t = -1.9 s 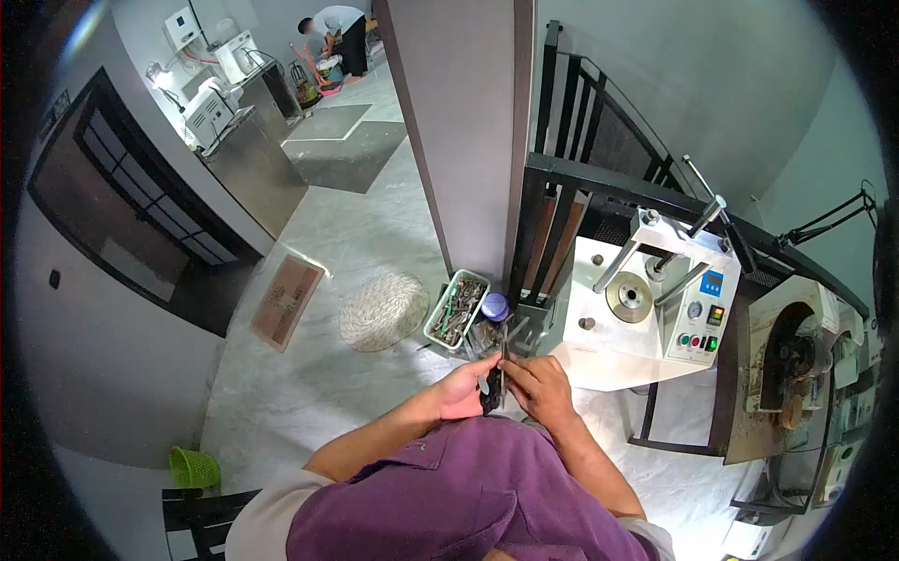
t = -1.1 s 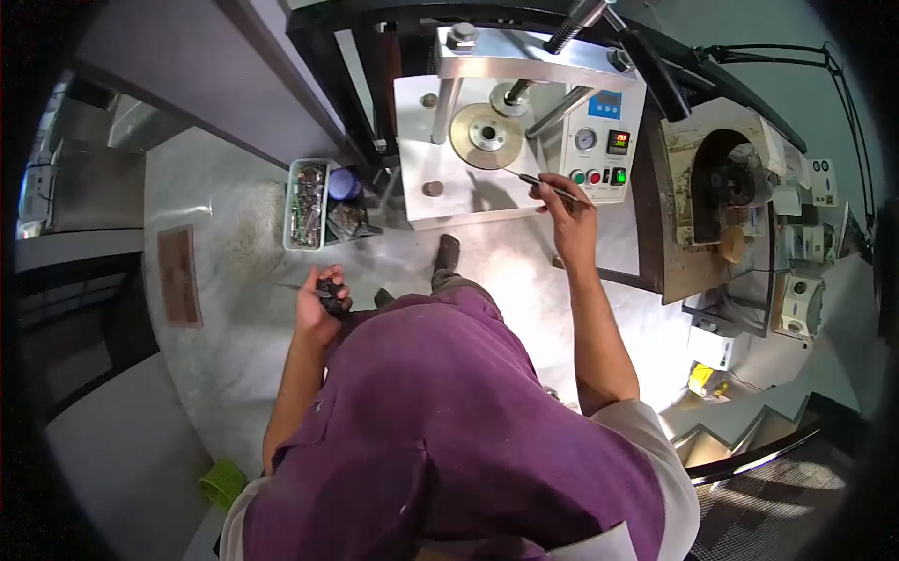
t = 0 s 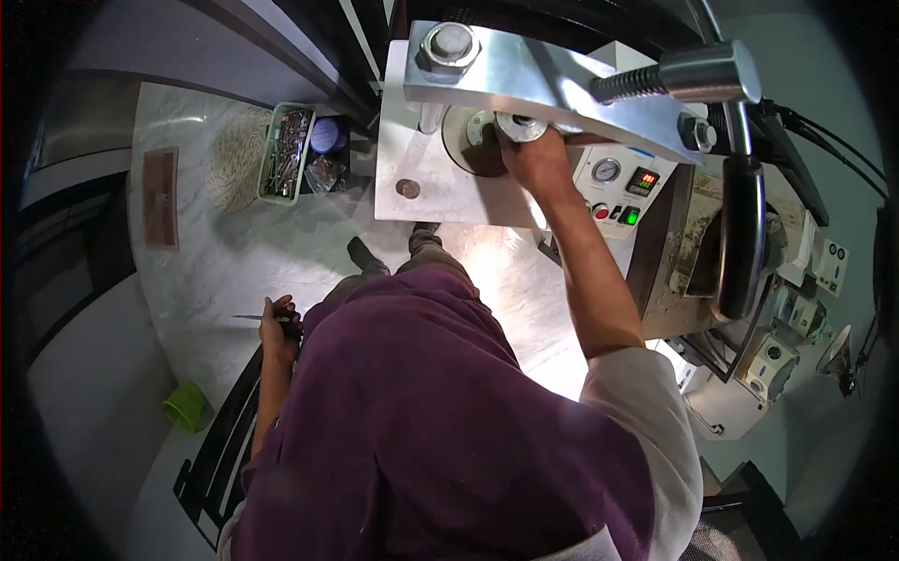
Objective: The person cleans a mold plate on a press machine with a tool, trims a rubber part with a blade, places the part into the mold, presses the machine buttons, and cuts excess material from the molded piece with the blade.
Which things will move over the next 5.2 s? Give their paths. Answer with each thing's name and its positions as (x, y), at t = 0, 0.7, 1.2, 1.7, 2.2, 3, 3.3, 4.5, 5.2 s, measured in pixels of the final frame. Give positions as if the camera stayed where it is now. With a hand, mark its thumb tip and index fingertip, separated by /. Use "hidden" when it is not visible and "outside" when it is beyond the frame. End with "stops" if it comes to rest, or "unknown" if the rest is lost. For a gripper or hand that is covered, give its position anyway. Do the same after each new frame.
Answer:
dark-handled flat knife: (511, 146) (540, 163) (515, 158) (507, 162) (489, 163) (392, 164) (384, 162) (527, 145) (530, 163)
black-handled scissors: (275, 320) (257, 302) (265, 311) (271, 281) (346, 195) (326, 199) (349, 194) (283, 301) (280, 312)
left hand: (267, 295)/(289, 294) (248, 274)/(269, 274) (252, 285)/(274, 285) (275, 261)/(287, 282) (347, 194)/(351, 216) (333, 202)/(338, 222) (351, 205)/(345, 215) (281, 291)/(293, 306) (280, 303)/(291, 316)
right hand: (504, 135)/(507, 123) (553, 153)/(540, 157) (528, 150)/(513, 150) (517, 152)/(506, 154) (496, 152)/(485, 154) (389, 164)/(390, 156) (374, 160)/(380, 156) (519, 145)/(527, 134) (566, 162)/(544, 164)

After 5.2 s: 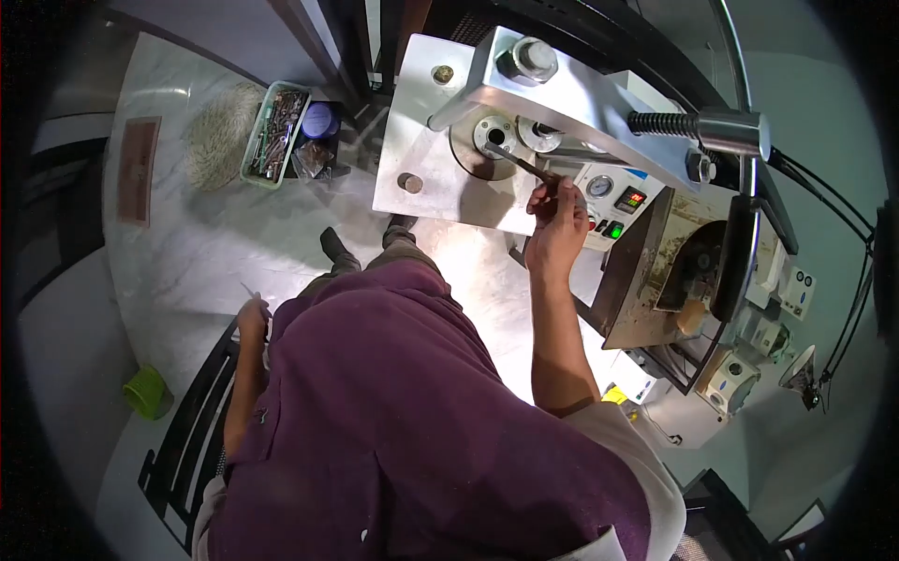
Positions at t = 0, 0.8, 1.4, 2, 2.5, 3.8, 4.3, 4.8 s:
dark-handled flat knife: (535, 173) (542, 171) (548, 170) hidden hidden (505, 153) (536, 173) (523, 190)
black-handled scissors: (256, 299) (262, 291) (256, 286) (262, 300) (252, 289) (198, 224) stops
left hand: (256, 289)/(266, 303) (263, 282)/(270, 297) (259, 278)/(267, 293) (264, 290)/(272, 308) (255, 280)/(262, 296) (203, 217)/(205, 232) (197, 222)/(199, 239) (202, 217)/(203, 234)
right hand: (570, 175)/(548, 175) (503, 142)/(502, 130) (572, 171)/(556, 175) (501, 136)/(501, 126) (522, 143)/(522, 150) (499, 152)/(510, 145) (534, 177)/(538, 170) (522, 190)/(534, 185)

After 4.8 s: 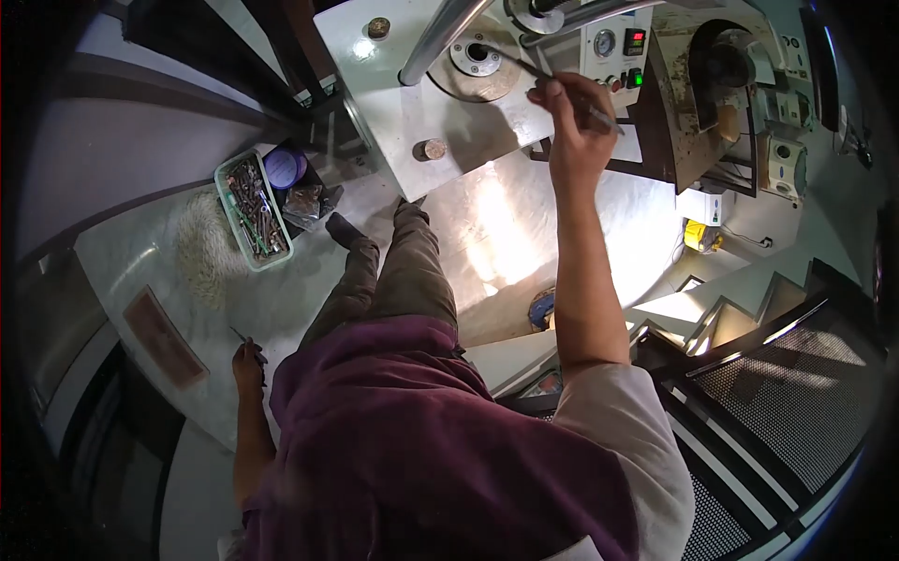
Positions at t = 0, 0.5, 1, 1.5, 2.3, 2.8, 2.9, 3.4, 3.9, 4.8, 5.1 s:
dark-handled flat knife: (552, 84) (539, 66) (496, 45) (549, 56) (540, 55) (535, 54) (553, 66) hidden hidden hidden (531, 58)
left hand: (247, 334)/(259, 347) (252, 336)/(266, 349) (264, 346)/(277, 357) (247, 336)/(260, 348) stops
right hand: (552, 84)/(558, 73) (545, 51)/(535, 50) (479, 44)/(475, 32) (576, 47)/(559, 53) (484, 38)/(489, 27) (555, 36)/(539, 39) (613, 57)/(578, 65) (519, 42)/(516, 43) (490, 49)/(476, 34) (500, 46)/(506, 44) (545, 47)/(543, 53)

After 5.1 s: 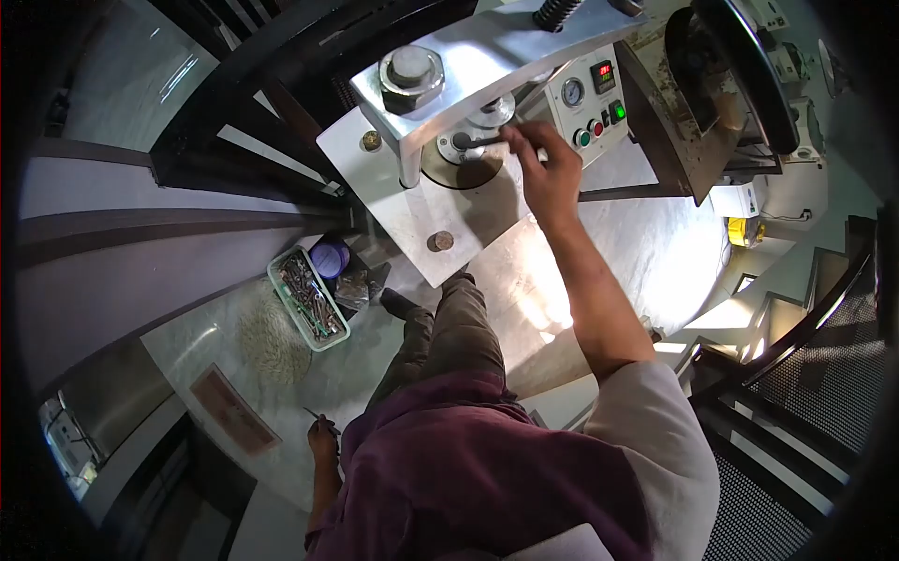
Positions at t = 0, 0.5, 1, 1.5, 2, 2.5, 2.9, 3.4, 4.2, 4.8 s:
dark-handled flat knife: (500, 140) (476, 173) (446, 215) (411, 267) (296, 366) (298, 407) (304, 446) (315, 458) (312, 459) (327, 433)
black-handled scissors: (320, 419) (313, 414) (315, 416) (324, 358) (356, 371) (351, 371) (313, 405) (304, 422) (318, 414) (326, 421)
left hand: (319, 410)/(332, 420) (311, 402)/(324, 412) (314, 408)/(326, 418) (317, 346)/(334, 340) (315, 389)/(342, 377) (318, 428)/(334, 409) (300, 466)/(340, 457) (304, 475)/(355, 479) (296, 469)/(352, 487) (342, 447)/(359, 439)
right hand: (509, 128)/(511, 131) (472, 131)/(474, 125) (473, 128)/(477, 126) (510, 273)/(476, 272) (361, 367)/(356, 357) (351, 375)/(345, 365) (329, 421)/(309, 396) (326, 430)/(298, 420) (346, 418)/(323, 405) (351, 431)/(337, 417)

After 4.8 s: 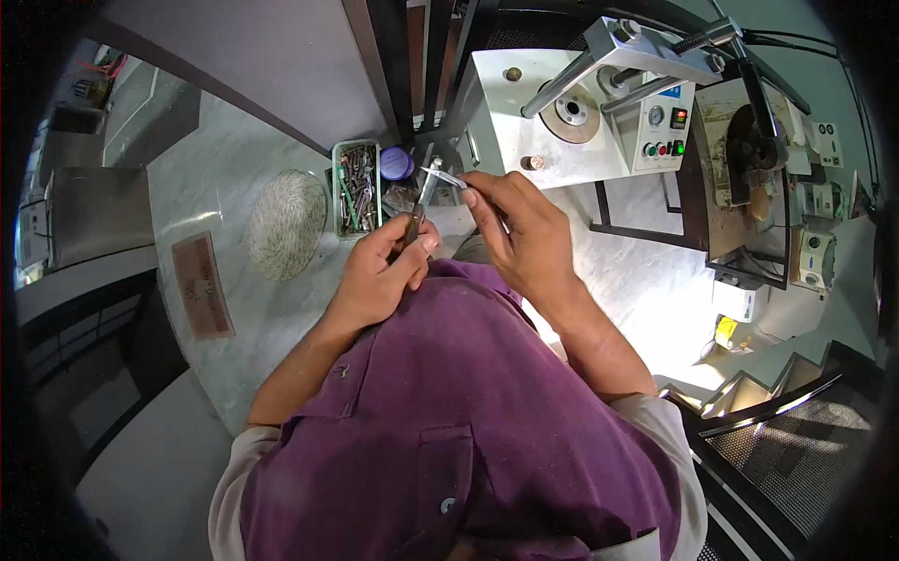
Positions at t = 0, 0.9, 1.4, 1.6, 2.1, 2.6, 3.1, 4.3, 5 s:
dark-handled flat knife: (417, 217) (427, 226) (434, 222) (433, 225) (432, 228) (433, 228) (436, 227) (433, 224) (430, 237)
black-handled scissors: (455, 181) (487, 184) (491, 187) (496, 190) (507, 172) (495, 189) (485, 201) (482, 205) (494, 188)
left hand: (431, 230)/(436, 244) (438, 242)/(436, 256) (433, 231)/(434, 256) (434, 236)/(431, 261) (437, 241)/(424, 260) (437, 238)/(431, 261) (432, 233)/(436, 263) (432, 232)/(431, 260) (414, 227)/(438, 263)
right hand: (471, 199)/(469, 179) (497, 196)/(500, 184) (499, 204)/(503, 190) (503, 206)/(505, 194) (520, 187)/(521, 177) (509, 199)/(509, 192) (504, 207)/(508, 194) (499, 203)/(511, 207) (506, 204)/(512, 196)

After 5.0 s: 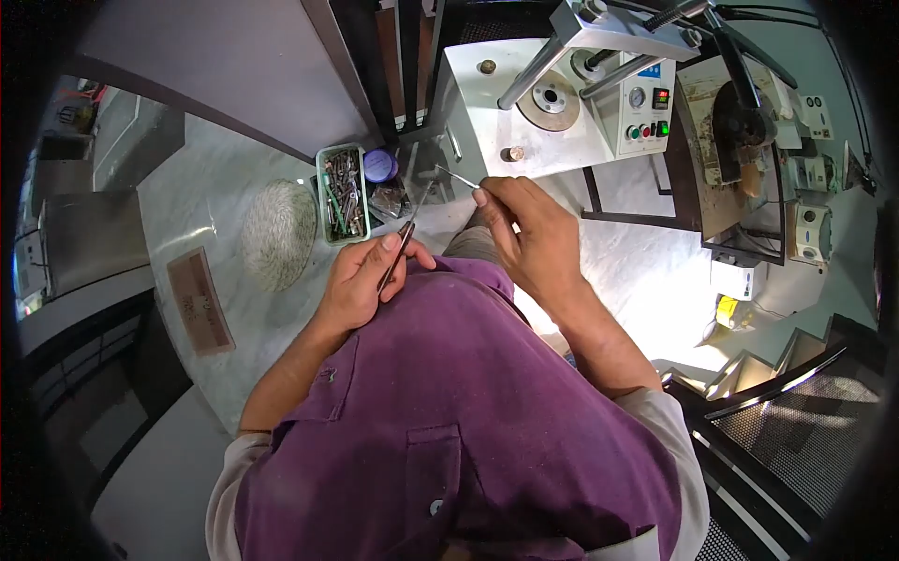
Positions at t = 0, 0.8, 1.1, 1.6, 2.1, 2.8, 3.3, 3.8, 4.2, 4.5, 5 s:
dark-handled flat knife: (406, 237) (426, 247) (424, 248) (413, 256) (410, 229) (419, 240) (420, 241) (414, 236) (414, 234) (379, 216) (390, 222)
black-handled scissors: (466, 182) (499, 224) (496, 218) (479, 224) (448, 205) (472, 200) (490, 217) (474, 207) (473, 183) (476, 174) (427, 186)
left hand: (388, 229)/(417, 263) (419, 262)/(430, 266) (408, 259)/(426, 275) (397, 250)/(425, 283) (405, 244)/(415, 248) (418, 256)/(420, 247) (419, 257)/(418, 247) (404, 245)/(415, 267) (399, 237)/(413, 272) (367, 218)/(395, 250) (379, 196)/(395, 197)
right hand: (480, 198)/(486, 190) (517, 231)/(519, 219) (515, 229)/(515, 215) (480, 235)/(481, 219) (456, 216)/(451, 218) (478, 213)/(475, 208) (495, 228)/(491, 217) (483, 219)/(480, 212) (461, 192)/(460, 184) (470, 180)/(474, 184) (443, 207)/(433, 195)

